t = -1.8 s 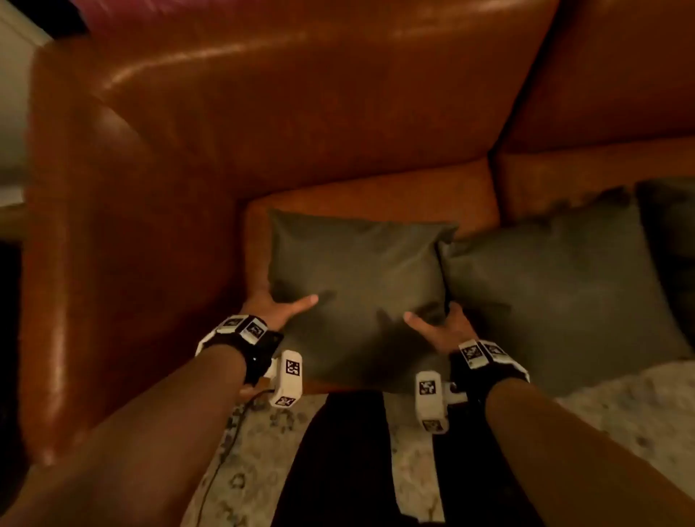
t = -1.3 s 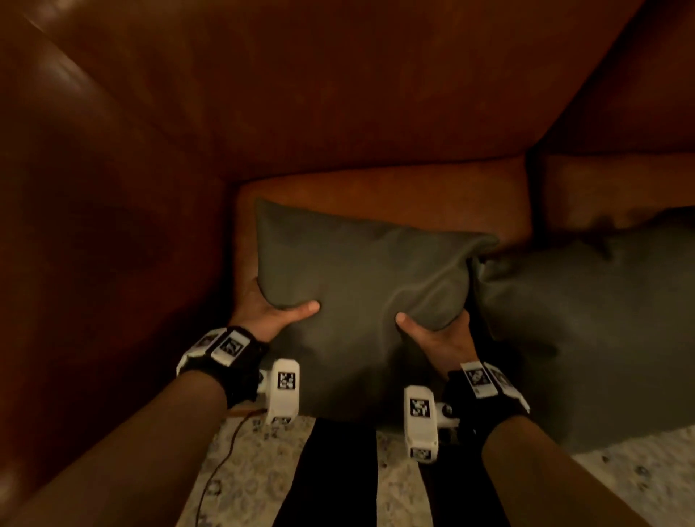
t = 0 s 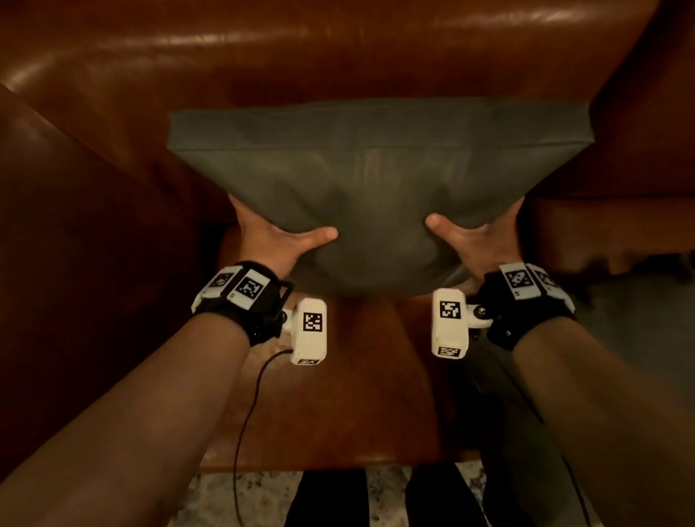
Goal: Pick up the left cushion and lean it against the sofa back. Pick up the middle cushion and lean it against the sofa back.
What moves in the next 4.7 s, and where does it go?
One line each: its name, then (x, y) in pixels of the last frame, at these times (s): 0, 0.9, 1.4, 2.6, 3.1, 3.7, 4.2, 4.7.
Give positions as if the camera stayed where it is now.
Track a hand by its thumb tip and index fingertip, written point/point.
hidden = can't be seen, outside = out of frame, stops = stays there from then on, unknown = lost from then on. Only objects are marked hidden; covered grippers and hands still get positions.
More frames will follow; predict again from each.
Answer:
grey-green cushion: (380, 196) (369, 199) (389, 210) stops
grey-green cushion: (608, 348) (608, 348) (608, 348) outside (660, 201) (661, 191) (656, 174) (662, 171)
left hand: (340, 231)/(253, 179) (331, 248)/(265, 214) (513, 415)/(500, 406) outside/(592, 278) (632, 248)/(529, 188) (623, 244)/(540, 199) outside/(539, 178) (685, 188)/(561, 163)
right hand: (423, 217)/(498, 174) (558, 296)/(555, 280) outside outside outside outside outside outside

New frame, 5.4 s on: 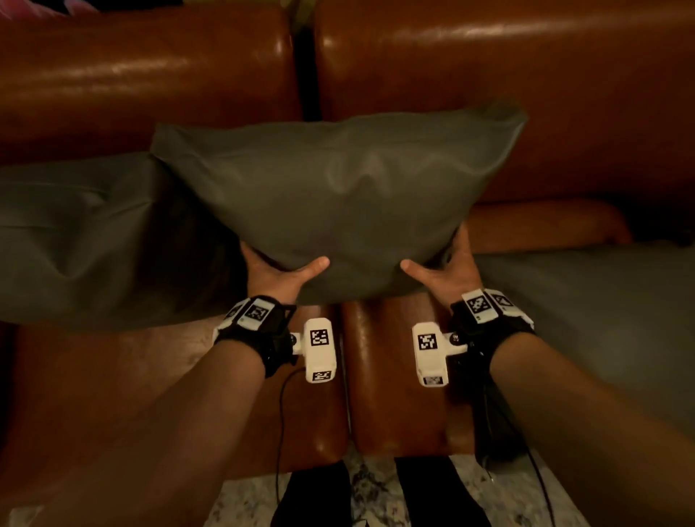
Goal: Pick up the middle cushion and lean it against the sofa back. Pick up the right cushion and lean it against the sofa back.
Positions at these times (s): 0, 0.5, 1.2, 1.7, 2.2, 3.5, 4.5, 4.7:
grey-green cushion: (353, 204) (329, 210) stops
grey-green cushion: (603, 326) (603, 326) (593, 341) (579, 342) (639, 196) (600, 183) (585, 191) (617, 187)
left hand: (326, 263)/(261, 238) (414, 341)/(411, 335) (621, 309)/(514, 304) (583, 310)/(493, 298) (619, 248)/(534, 201) (582, 218)/(508, 190) (569, 252)/(497, 214) (596, 234)/(502, 192)
right hand: (401, 269)/(444, 224) (566, 357)/(563, 351) (667, 306)/(690, 284) (646, 305)/(675, 270) outside (670, 208)/outside (644, 252)/(684, 198) (687, 229)/outside

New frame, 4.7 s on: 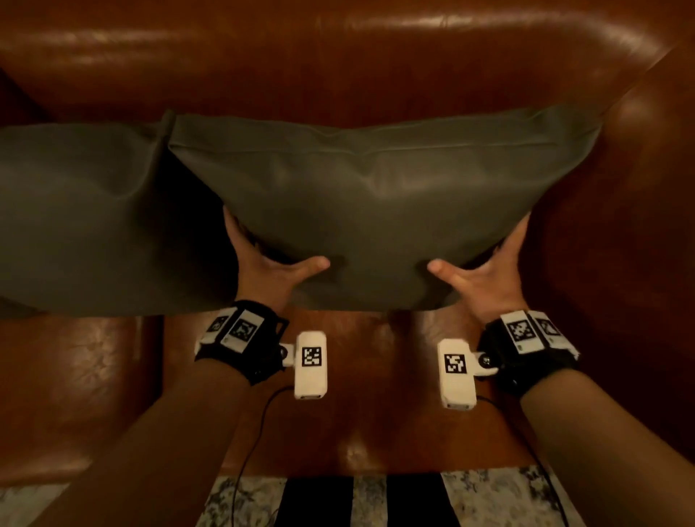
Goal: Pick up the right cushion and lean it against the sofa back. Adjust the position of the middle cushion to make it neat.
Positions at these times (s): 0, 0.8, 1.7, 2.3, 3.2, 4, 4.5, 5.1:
grey-green cushion: (382, 209) (414, 205) (402, 206) (394, 209) (400, 192) (414, 210) stops
left hand: (325, 260)/(237, 209) (369, 268)/(344, 239) (357, 218)/(286, 177) (354, 272)/(313, 245) (363, 205)/(296, 178) (259, 344)/(251, 327) (133, 366)/(123, 346) outside
right hand: (423, 260)/(513, 207) (474, 251)/(526, 204) (451, 235)/(526, 199) (438, 276)/(465, 252) (450, 197)/(525, 172) (375, 360)/(383, 355) (253, 348)/(258, 345) (120, 269)/(206, 216)

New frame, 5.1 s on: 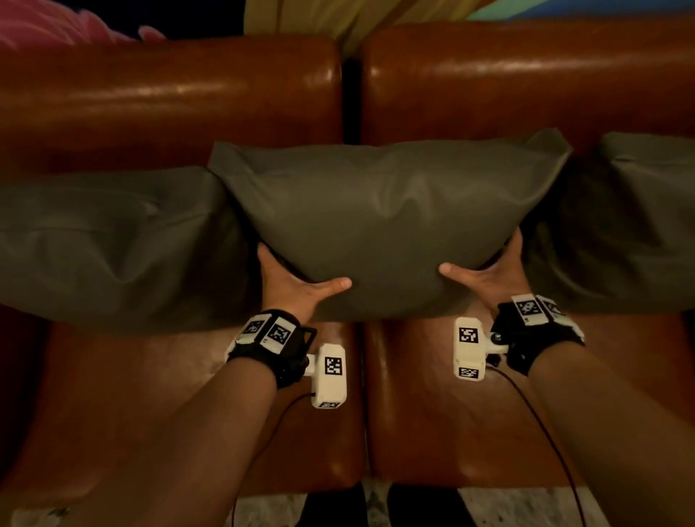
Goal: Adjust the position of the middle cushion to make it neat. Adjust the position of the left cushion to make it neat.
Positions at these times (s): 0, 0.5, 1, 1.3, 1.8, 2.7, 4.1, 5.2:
grey-green cushion: (114, 250) (114, 250) (114, 250) (114, 250) (114, 250) (114, 250) (57, 239) (99, 225)
grey-green cushion: (391, 228) (365, 231) (375, 229) (374, 220) (372, 221) (400, 239) stops
left hand: (350, 283)/(272, 235) (322, 276)/(269, 233) (345, 267)/(263, 229) (357, 244)/(256, 212) (354, 293)/(284, 260) (97, 365)/(68, 340) outside (0, 282)/outside
right hand: (439, 270)/(503, 223) (403, 267)/(438, 232) (419, 250)/(500, 202) (404, 230)/(495, 185) (407, 287)/(469, 241) (185, 348)/(272, 327) (70, 299)/(144, 240) (80, 293)/(161, 251)

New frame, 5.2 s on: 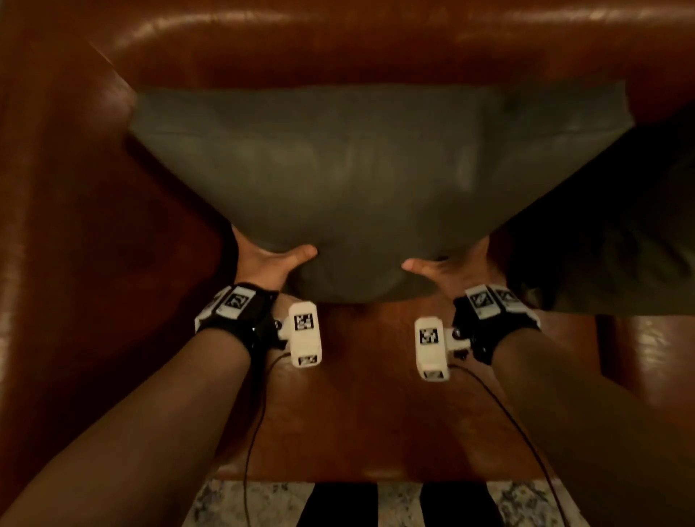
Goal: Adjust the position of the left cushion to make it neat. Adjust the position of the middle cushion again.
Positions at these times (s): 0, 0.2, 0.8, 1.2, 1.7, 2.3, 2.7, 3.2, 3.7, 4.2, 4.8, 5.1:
grey-green cushion: (369, 187) (370, 200) (370, 205) (372, 201) (372, 188) (344, 217) stops
grey-green cushion: (619, 228) (619, 228) (619, 228) (619, 228) (619, 228) (619, 228) (619, 228) (619, 228) (628, 211) (613, 210) (608, 213) (622, 214)
left hand: (320, 250)/(255, 214) (315, 267)/(261, 230) (314, 276)/(249, 245) (346, 272)/(284, 241) (338, 200)/(236, 161) (342, 317)/(330, 310) (533, 359)/(533, 349) (656, 315)/(587, 282) outside/(620, 223) (691, 279)/(598, 229) (622, 234)/(609, 225) outside/(619, 198)
right hand: (397, 266)/(456, 222) (428, 235)/(456, 236) (408, 283)/(475, 244) (387, 263)/(419, 242) (409, 222)/(489, 190) (490, 331)/(501, 311) (655, 372)/(642, 368) outside outside outside outside outside

